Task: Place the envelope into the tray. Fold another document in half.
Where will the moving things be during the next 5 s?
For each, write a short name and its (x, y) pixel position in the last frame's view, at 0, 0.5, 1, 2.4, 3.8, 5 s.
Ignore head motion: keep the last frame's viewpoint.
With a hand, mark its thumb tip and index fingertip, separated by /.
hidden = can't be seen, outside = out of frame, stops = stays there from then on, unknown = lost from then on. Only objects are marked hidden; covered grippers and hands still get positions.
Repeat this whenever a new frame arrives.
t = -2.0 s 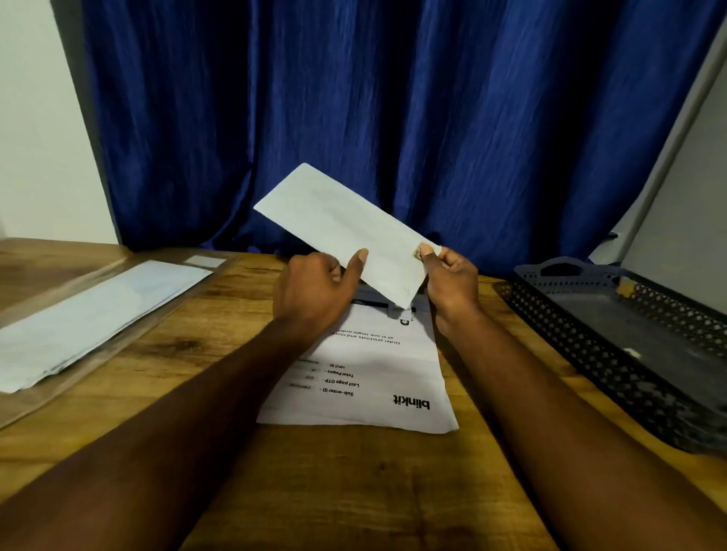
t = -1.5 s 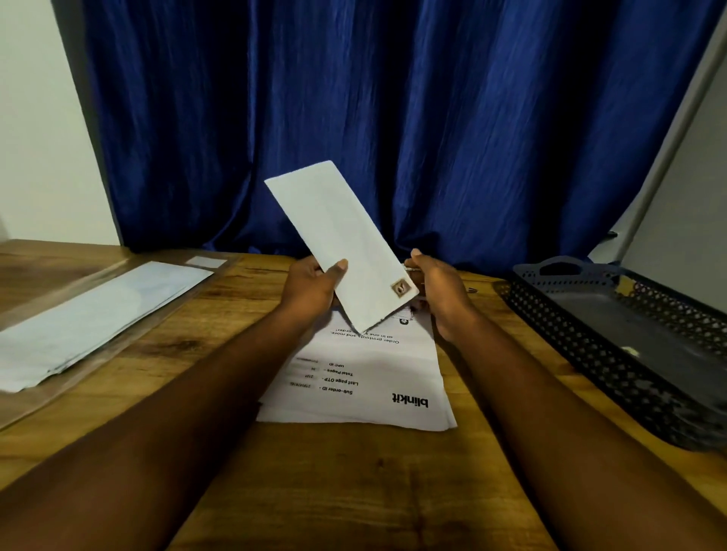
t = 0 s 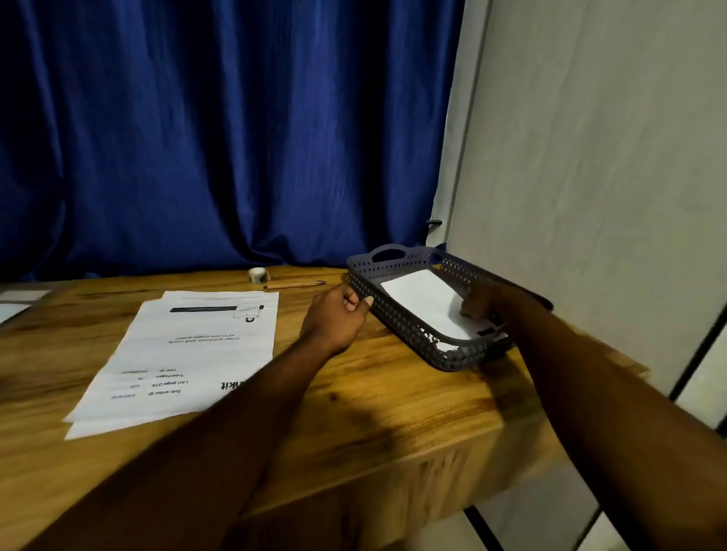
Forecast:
left hand: (367, 300)/(360, 309) (372, 305)/(360, 310) (268, 284)/(258, 294) (177, 309)/(147, 274) (181, 324)/(172, 321) (189, 320)/(180, 306)
right hand: (467, 310)/(472, 303) (434, 279)/(445, 265) (282, 299)/(282, 283) (210, 319)/(227, 297) (203, 316)/(209, 299) (227, 322)/(232, 281)

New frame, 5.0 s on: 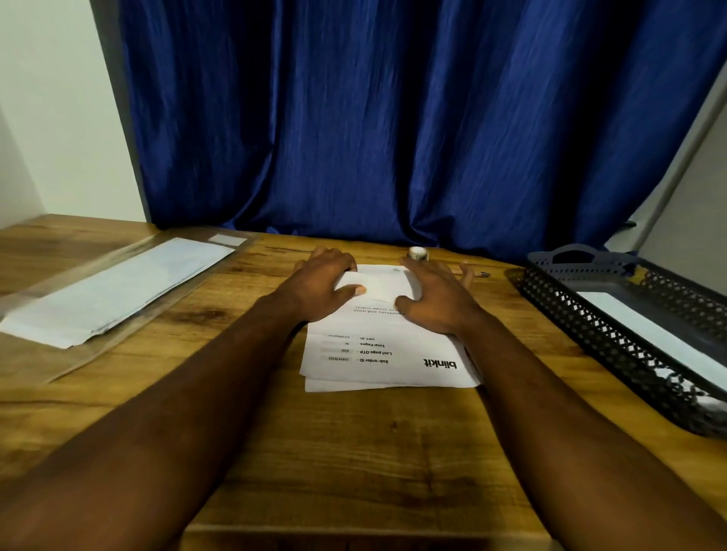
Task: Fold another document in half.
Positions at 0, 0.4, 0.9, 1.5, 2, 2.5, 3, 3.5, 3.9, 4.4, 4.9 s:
printed blinkit document: (384, 323) (378, 311) (377, 303) (378, 304) (364, 305) (376, 304) (377, 304) (380, 293) (379, 287) (372, 290) (368, 298)
left hand: (363, 289)/(355, 273) (352, 278)/(354, 254) (355, 273)/(353, 270) (370, 281)/(349, 297) (359, 294)/(351, 277) (364, 296)/(357, 267) (366, 300)/(356, 273) (366, 299)/(357, 271) (344, 288)/(353, 283) (365, 275)/(352, 286) (360, 292)/(364, 273)
right hand: (396, 298)/(403, 257) (400, 281)/(401, 274) (407, 281)/(400, 274) (401, 277)/(398, 290) (371, 294)/(370, 276) (386, 303)/(397, 277) (384, 303)/(401, 274) (383, 301)/(403, 274) (416, 291)/(406, 287) (387, 277)/(382, 293) (371, 297)/(372, 277)

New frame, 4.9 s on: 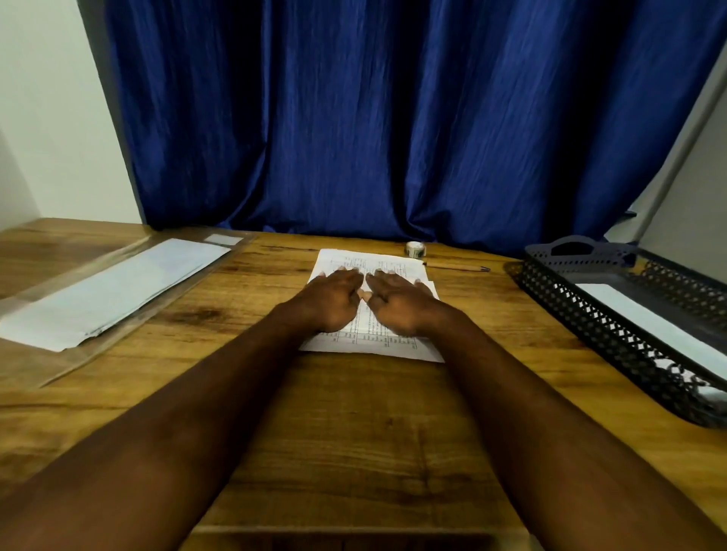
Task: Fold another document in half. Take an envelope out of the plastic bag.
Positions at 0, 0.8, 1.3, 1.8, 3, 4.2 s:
printed blinkit document: (365, 294) (381, 295) (345, 288) (369, 301) stops
clear plastic bag of envelopes: (114, 291) (114, 291) (114, 291) (119, 289) (212, 274) (198, 278)
left hand: (358, 289)/(361, 270) (369, 290)/(344, 266) (282, 282)/(221, 253) (216, 293)/(176, 289) (214, 282)/(223, 282) (190, 287)/(198, 294)
right hand: (369, 293)/(369, 273) (404, 287)/(411, 278) (353, 268)/(356, 264) (263, 291)/(265, 292) (231, 318)/(232, 310) (201, 314)/(201, 317)

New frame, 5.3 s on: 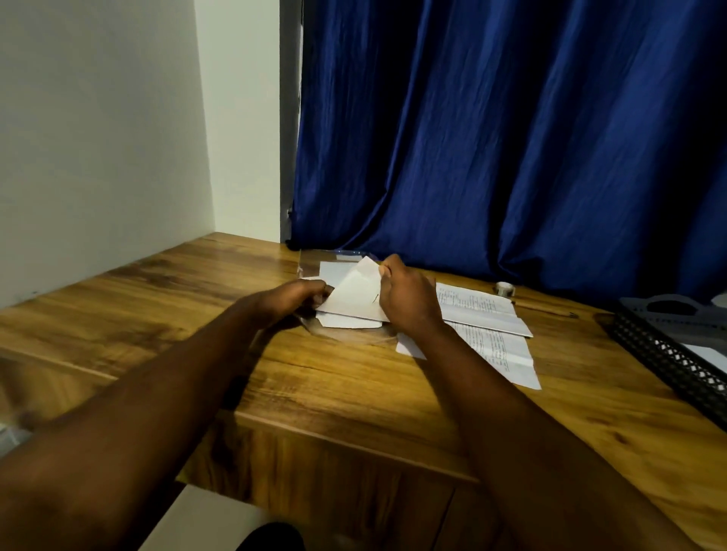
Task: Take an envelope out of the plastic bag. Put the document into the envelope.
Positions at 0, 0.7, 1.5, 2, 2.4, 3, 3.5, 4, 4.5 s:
printed blinkit document: (477, 318) (477, 318) (477, 318) (477, 318) (477, 318) (477, 318) (477, 318) (477, 315) (495, 307)
clear plastic bag of envelopes: (337, 284) (336, 289) (330, 282) (323, 289) (317, 291) stops
plain white envelope: (358, 293) (365, 265) (421, 284) (432, 294) (421, 296) (416, 296) (414, 296) (400, 293) (399, 293)
left hand: (329, 293)/(335, 303) (351, 324)/(325, 292) (358, 298)/(328, 311) (372, 273)/(348, 281) (487, 312)/(465, 267) (474, 320)/(466, 258) (473, 322)/(469, 258) (457, 310)/(449, 253) (459, 309)/(449, 252)
right hand: (389, 270)/(388, 270) (412, 224)/(407, 230) (520, 260)/(513, 263) (523, 280)/(515, 283) (488, 289)/(498, 290) (492, 296)/(494, 283) (480, 305)/(489, 280) (470, 324)/(481, 294) (501, 302)/(500, 296)

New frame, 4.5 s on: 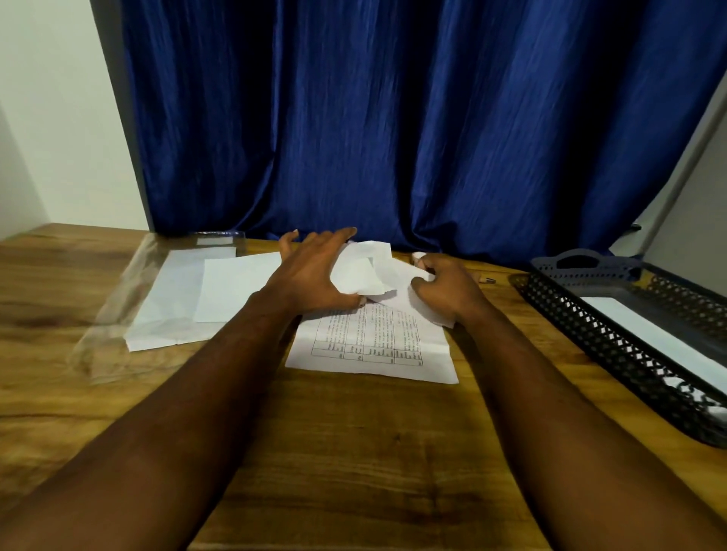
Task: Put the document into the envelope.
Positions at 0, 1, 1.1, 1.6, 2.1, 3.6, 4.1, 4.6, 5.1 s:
printed blinkit document: (403, 290) (426, 294) (418, 295) (418, 287) (419, 281) hidden hidden hidden hidden
plain white envelope: (294, 283) (284, 286) (286, 287) (292, 285) (293, 285) (312, 289) (317, 290) (321, 300) (316, 304)
left hand: (366, 294)/(351, 226) (362, 305)/(352, 234) (366, 308)/(359, 237) (366, 300)/(356, 240) (368, 299)/(358, 239) (384, 310)/(375, 247) (387, 308)/(377, 245) (397, 318)/(389, 269) (387, 306)/(386, 289)
right hand: (414, 279)/(413, 271) (427, 275)/(429, 272) (417, 278)/(417, 275) (449, 262)/(448, 273) (445, 267)/(455, 248) (401, 274)/(415, 250) (399, 277)/(417, 257) (395, 290)/(417, 267) (397, 290)/(402, 265)

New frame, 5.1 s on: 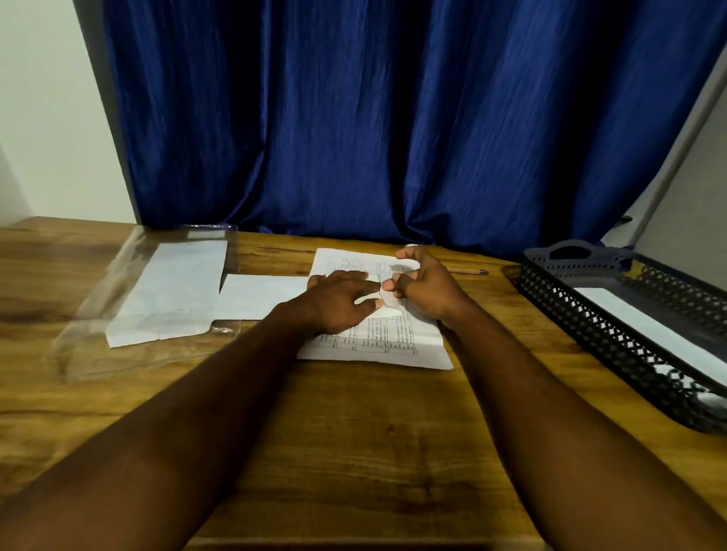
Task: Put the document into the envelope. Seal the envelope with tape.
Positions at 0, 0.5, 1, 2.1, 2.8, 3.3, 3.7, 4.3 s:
plain white envelope: (309, 296) (308, 297) (310, 296) (306, 293) (310, 263) (323, 264) (333, 302) (336, 302)
left hand: (381, 298)/(379, 280) (381, 298)/(384, 281) (390, 302)/(382, 283) (383, 315)/(377, 291) (361, 257)/(362, 254) (373, 252)/(357, 222) (386, 298)/(380, 272) (395, 289)/(384, 274)
right hand: (390, 282)/(396, 256) (394, 291)/(394, 274) (389, 300)/(400, 281) (395, 280)/(392, 280) (384, 272)/(383, 267) (410, 272)/(401, 274) (413, 301)/(419, 293) (415, 263)/(420, 248)

